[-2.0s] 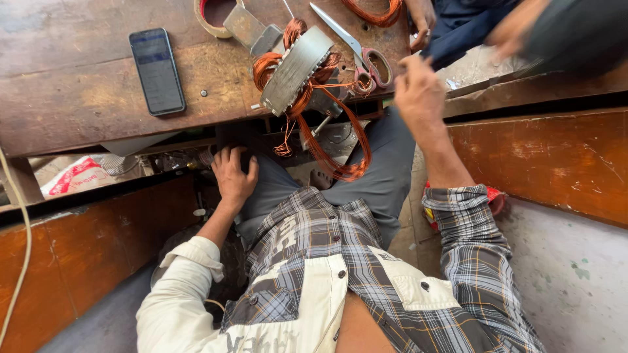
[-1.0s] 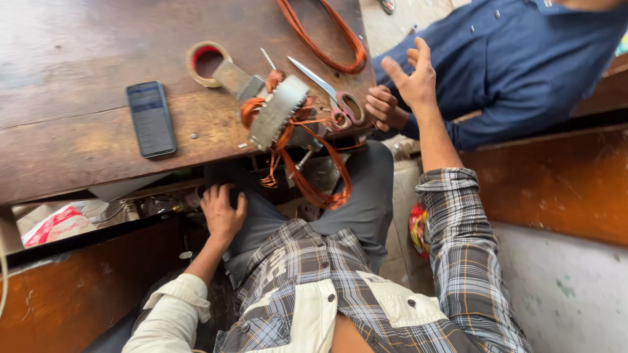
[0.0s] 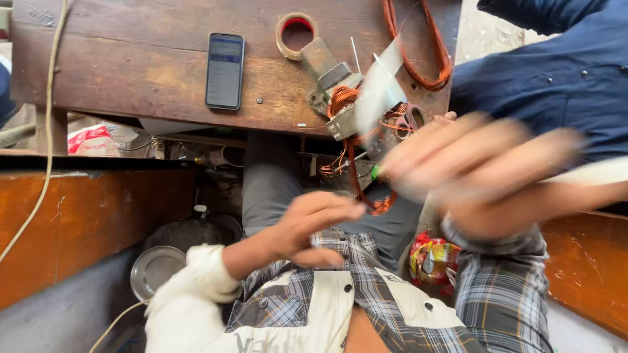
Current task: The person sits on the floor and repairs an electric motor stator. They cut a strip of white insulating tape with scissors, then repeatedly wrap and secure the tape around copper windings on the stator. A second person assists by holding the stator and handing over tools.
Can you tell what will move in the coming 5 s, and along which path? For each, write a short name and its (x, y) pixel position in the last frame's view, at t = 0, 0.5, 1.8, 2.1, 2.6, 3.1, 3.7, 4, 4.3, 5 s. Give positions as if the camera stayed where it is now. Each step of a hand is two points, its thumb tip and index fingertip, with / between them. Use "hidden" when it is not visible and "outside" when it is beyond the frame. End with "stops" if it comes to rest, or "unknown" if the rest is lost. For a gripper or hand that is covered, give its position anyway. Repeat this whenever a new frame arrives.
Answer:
pink-handled scissors: (400, 100) (400, 100) (397, 121) (432, 88) (496, 124) (405, 191) (345, 210) (306, 156) (284, 149) (289, 162)
white insulating strip: (385, 88) (353, 206) (205, 117) (288, 66) (291, 93) (278, 128) (275, 142) (176, 158) (204, 187) (208, 182)
brown tape roll: (296, 35) (296, 35) (296, 35) (296, 35) (269, 91) (254, 106) (251, 119) stops
black smartphone: (225, 71) (225, 71) (225, 71) (225, 71) (225, 71) (212, 107) (188, 100) stops
left hand: (332, 260)/(344, 215) (300, 238)/(304, 194) (250, 143)/(255, 147) (281, 88)/(275, 59) (268, 115)/(266, 106) (251, 126)/(257, 116) (249, 139)/(249, 121) (183, 157)/(211, 151) (233, 175)/(232, 161) (245, 152)/(237, 141)
right hand: (535, 177)/(458, 169) (392, 206)/(344, 191) (396, 130)/(403, 104) (447, 119)/(436, 84) (484, 132)/(508, 99) (371, 220)/(395, 167) (325, 252)/(319, 209) (293, 216)/(294, 175) (271, 191)/(275, 162) (304, 207)/(279, 177)

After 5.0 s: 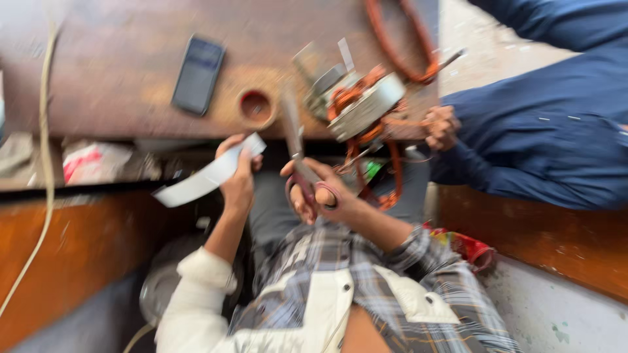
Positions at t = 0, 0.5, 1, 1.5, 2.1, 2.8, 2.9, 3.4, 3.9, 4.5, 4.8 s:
pink-handled scissors: (297, 157) (281, 157) (275, 149) (275, 149) (276, 147) (276, 153) (273, 149) (273, 147) (270, 144) (274, 147) (268, 141)
white insulating strip: (211, 176) (206, 137) (221, 122) (209, 122) (213, 120) (212, 123) (215, 124) (210, 124) (208, 116) stops
left hand: (249, 145)/(241, 135) (254, 124)/(248, 113) (260, 116)/(254, 106) (248, 114)/(244, 102) (247, 114)/(244, 102) (254, 114)/(246, 103) stops
right hand: (313, 203)/(286, 171) (279, 188)/(273, 163) (272, 176)/(267, 152) (270, 176)/(267, 153) (271, 172)/(265, 154) (269, 178)/(265, 156) (268, 175)/(264, 154) (265, 174)/(264, 152) (264, 174)/(262, 155) (268, 172)/(263, 153) (260, 166)/(258, 148)

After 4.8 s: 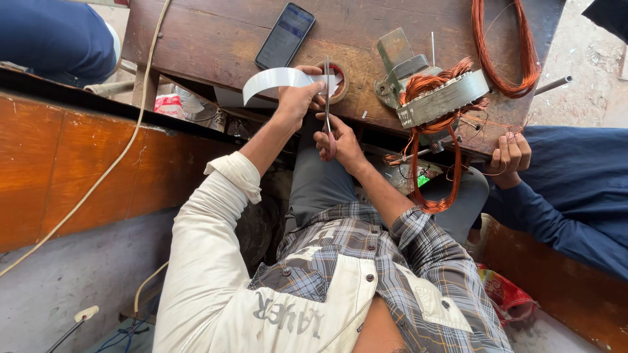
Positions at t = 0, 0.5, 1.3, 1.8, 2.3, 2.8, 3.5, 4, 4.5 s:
white insulating strip: (283, 77) (277, 76) (282, 75) (286, 74) (299, 74) (298, 76) (303, 76) (304, 72) (310, 80)

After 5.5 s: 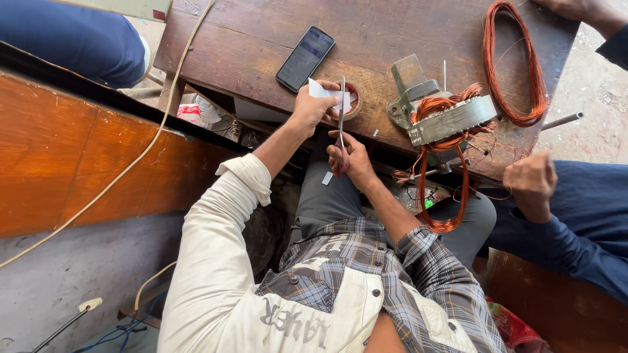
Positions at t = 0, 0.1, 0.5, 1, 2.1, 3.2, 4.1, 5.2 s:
pink-handled scissors: (341, 127) (342, 130) (342, 128) (341, 130) (343, 126) (347, 123) (359, 116) (343, 142)
white insulating strip: (324, 92) (324, 93) (325, 92) (327, 92) (332, 94) (336, 99) hidden hidden
small white insulation piece: (327, 178) (327, 178) (327, 178) (327, 178) (327, 178) (327, 178) hidden (341, 115)
left hand: (336, 98)/(337, 88) (333, 96)/(335, 87) (334, 97)/(336, 86) (333, 94)/(335, 85) (334, 94)/(339, 85) (336, 95)/(339, 87) (332, 158)/(322, 146) (337, 115)/(341, 104)
right hand: (328, 147)/(329, 135) (328, 150)/(330, 136) (326, 149)/(328, 134) (326, 151)/(329, 135) (326, 149)/(330, 134) (331, 150)/(336, 133) (356, 148)/(356, 132) (328, 188)/(343, 150)

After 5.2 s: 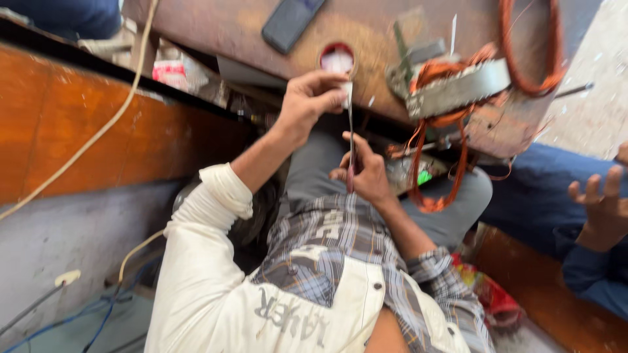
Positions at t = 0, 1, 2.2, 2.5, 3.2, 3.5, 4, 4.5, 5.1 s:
pink-handled scissors: (351, 137) (354, 134) (379, 80) stops
small white insulation piece: (346, 93) (349, 98) (341, 133) (378, 151) hidden hidden hidden hidden hidden
left hand: (342, 91)/(346, 77) (340, 101)/(347, 92) (340, 136)/(345, 124) (365, 154)/(373, 142) (431, 31)/(438, 20) (458, 62)/(472, 42) (459, 73)/(478, 60) (459, 78)/(475, 67) (457, 76)/(476, 65)
right hand: (329, 172)/(346, 129) (329, 171)/(350, 126) (341, 158)/(348, 136) (378, 164)/(390, 151) (499, 149)/(510, 144) (459, 118)/(469, 111) (459, 114)/(466, 110) (462, 114)/(470, 104) (463, 112)/(467, 109)

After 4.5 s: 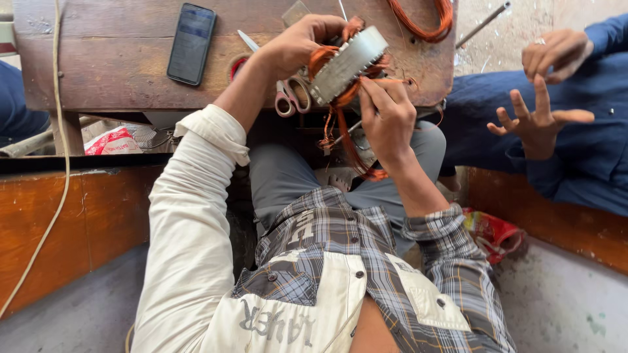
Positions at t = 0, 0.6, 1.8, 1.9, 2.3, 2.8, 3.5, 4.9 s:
left hand: (344, 59)/(359, 40) (343, 56)/(359, 38) (335, 53)/(351, 36) (334, 52)/(348, 39) (334, 48)/(346, 37) (333, 51)/(345, 39) (327, 70)/(335, 62) (335, 94)/(361, 67)
right hand: (364, 88)/(365, 78) (362, 87)/(364, 83) (365, 104)/(364, 80) (365, 101)/(363, 78) (364, 101)/(360, 75) (364, 104)/(358, 79) (355, 149)/(363, 116) (351, 104)/(353, 96)

